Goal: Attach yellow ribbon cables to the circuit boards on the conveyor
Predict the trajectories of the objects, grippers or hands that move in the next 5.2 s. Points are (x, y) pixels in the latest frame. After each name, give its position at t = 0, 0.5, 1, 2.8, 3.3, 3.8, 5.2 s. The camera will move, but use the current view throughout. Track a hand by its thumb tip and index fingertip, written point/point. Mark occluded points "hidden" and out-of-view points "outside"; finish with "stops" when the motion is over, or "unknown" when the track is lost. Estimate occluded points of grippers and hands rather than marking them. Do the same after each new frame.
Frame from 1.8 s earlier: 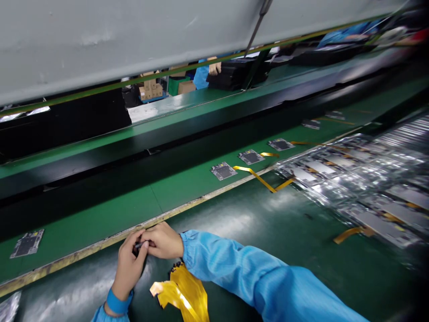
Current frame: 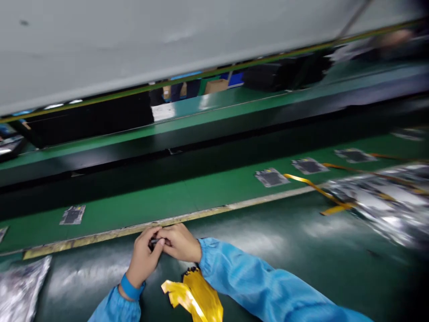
metal tweezers: (155, 241) (168, 241) (171, 241) hidden hidden (172, 236) (180, 272)
left hand: (161, 238)/(163, 229) (173, 242)/(170, 229) (174, 242)/(171, 228) (181, 239)/(175, 225) unknown
right hand: (160, 243)/(159, 246) (167, 242)/(164, 245) (168, 241)/(166, 242) unknown

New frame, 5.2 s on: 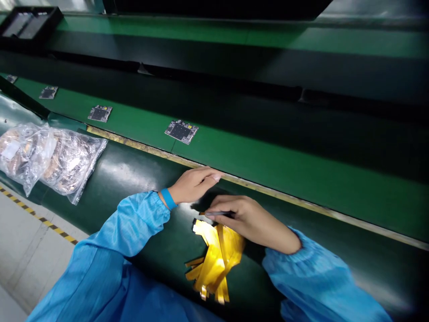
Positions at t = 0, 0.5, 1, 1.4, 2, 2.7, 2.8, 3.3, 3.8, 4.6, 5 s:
metal tweezers: (217, 214) (243, 173) (229, 141) (220, 139) (219, 139) (228, 137) (228, 136) (229, 137) (227, 136) (236, 137) (243, 143)
yellow ribbon cable: hidden (236, 198) (219, 164) (214, 161) (219, 163) (224, 163) (225, 164) (232, 167) (231, 168) (240, 169) (250, 173)
small circuit board: (182, 131) (182, 131) (194, 133) (199, 132) (205, 134) (213, 134) (214, 135) (212, 137) (209, 139) (218, 139) (223, 141)
left hand: (219, 175)/(223, 180) (205, 160)/(207, 160) (198, 141)/(195, 139) (200, 139)/(197, 138) (196, 144)/(200, 143) (202, 160)/(202, 150) (202, 156)/(201, 148) (198, 146)/(209, 135) (196, 147)/(204, 139) (216, 169)/(220, 151) (216, 171)/(222, 154)
right hand: (204, 213)/(201, 219) (224, 176)/(221, 180) (214, 139)/(213, 147) (210, 139)/(209, 143) (213, 142)/(212, 146) (221, 140)/(218, 146) (222, 140)/(219, 146) (224, 143)/(220, 147) (222, 143)/(218, 148) (230, 144)/(226, 148) (235, 148)/(231, 153)

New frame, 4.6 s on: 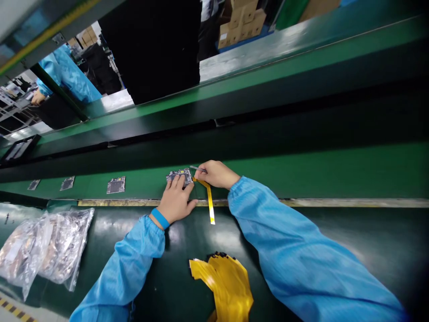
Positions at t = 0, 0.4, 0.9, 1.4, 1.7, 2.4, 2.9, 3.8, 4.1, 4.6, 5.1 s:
metal tweezers: (198, 168) (204, 171) (210, 172) (217, 171) (221, 171) (229, 171) (240, 175) (214, 259) (209, 265) (204, 236) (194, 187)
yellow ribbon cable: (210, 195) (218, 196) (225, 197) (230, 199) (235, 199) (246, 198) (255, 201) (276, 201) stops
yellow ribbon cable: hidden hidden hidden hidden hidden hidden hidden hidden hidden (191, 259) (186, 208)
small circuit board: (179, 178) (184, 178) (187, 179) (192, 181) (196, 180) (203, 179) (209, 179) (221, 185) stops
small circuit board: (116, 185) (116, 185) (116, 185) (116, 185) (116, 185) (116, 185) (116, 185) (116, 185) (116, 185) (116, 185) (153, 186)
left hand: (196, 200)/(192, 183) (197, 202)/(195, 185) (204, 203)/(200, 186) (213, 207)/(207, 187) (220, 204)/(213, 184) (236, 201)/(222, 182) (245, 201)/(229, 181) (194, 203)/(197, 204) (196, 203)/(199, 205) (182, 196)/(186, 198) (173, 184)/(172, 182)
right hand: (197, 175)/(196, 179) (202, 177)/(202, 181) (207, 178)/(207, 183) (214, 179)/(213, 183) (218, 179)/(217, 182) (224, 170)/(226, 177) (229, 178)/(233, 180) (210, 262)/(217, 265) (203, 269)/(215, 276) (190, 240)/(202, 249) (182, 191)/(190, 193)

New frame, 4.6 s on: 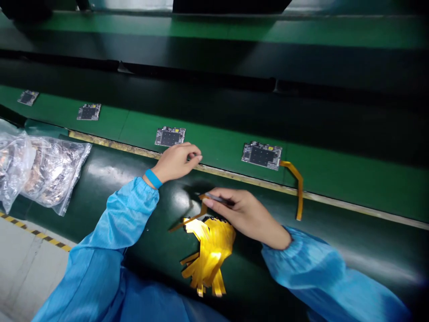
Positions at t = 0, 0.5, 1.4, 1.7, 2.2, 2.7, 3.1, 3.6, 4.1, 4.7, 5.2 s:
metal tweezers: (214, 199) (218, 150) (209, 140) (213, 141) (217, 140) (223, 142) (231, 144) (242, 147) (192, 218) (195, 209) (204, 195)
yellow ribbon cable: (197, 216) (212, 168) (219, 164) (224, 165) (231, 166) (238, 169) (247, 173) (256, 177) (309, 171) stops
yellow ribbon cable: hidden hidden hidden hidden hidden hidden hidden hidden hidden (209, 238) (200, 223)
small circuit board: (170, 137) (183, 133) (200, 137) (205, 137) (214, 138) (217, 141) (222, 143) (233, 144) (300, 152) stops
left hand: (196, 157)/(197, 160) (186, 142)/(183, 140) (186, 148)/(187, 152) (189, 150)/(191, 152) (197, 156)/(201, 152) (218, 168)/(215, 149) (226, 169)/(218, 151) (221, 167)/(224, 155) (181, 189)/(179, 190) (182, 210)/(184, 208) (181, 201)/(180, 206)
right hand: (202, 200)/(202, 208) (203, 151)/(205, 156) (200, 143)/(201, 145) (203, 144)/(205, 147) (208, 144)/(209, 147) (215, 146)/(214, 147) (222, 144)/(219, 145) (231, 147)/(230, 149) (187, 222)/(188, 218) (185, 213)/(194, 219) (185, 196)/(194, 206)

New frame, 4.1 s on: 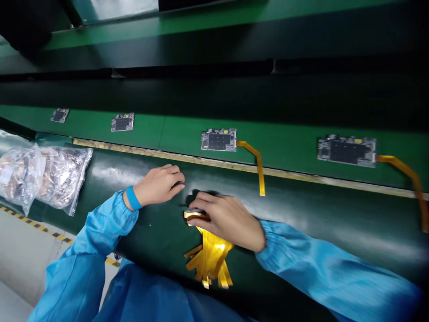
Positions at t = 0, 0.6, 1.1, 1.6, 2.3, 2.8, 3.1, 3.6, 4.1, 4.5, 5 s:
metal tweezers: (196, 212) (196, 203) (201, 188) (193, 154) (183, 129) (173, 120) (177, 121) (182, 122) (187, 123) (192, 123) (196, 124)
yellow ribbon cable: hidden (212, 231) (200, 216) (190, 181) (183, 155) (176, 144) (180, 145) (185, 146) (190, 147) (196, 147) (200, 148)
small circuit board: (123, 123) (123, 123) (123, 123) (134, 124) (146, 120) (149, 123) (152, 123) (157, 123) (163, 124) (167, 124) (172, 125)
left hand: (181, 185)/(180, 185) (183, 205)/(186, 203) (181, 195)/(180, 200) (145, 138)/(146, 137) (153, 126)/(152, 117) (151, 140)/(156, 133) (154, 142)/(160, 134) (159, 144)/(164, 135) (164, 146)/(169, 137) (168, 147)/(173, 138) (174, 148)/(179, 138)
right hand: (190, 217)/(191, 213) (186, 207)/(197, 213) (181, 190)/(194, 200) (177, 157)/(184, 164) (171, 135)/(175, 139) (168, 126)/(171, 130) (171, 127)/(172, 130) (176, 126)/(177, 130) (182, 129)/(183, 131) (186, 129)/(187, 132) (190, 129)/(191, 133)

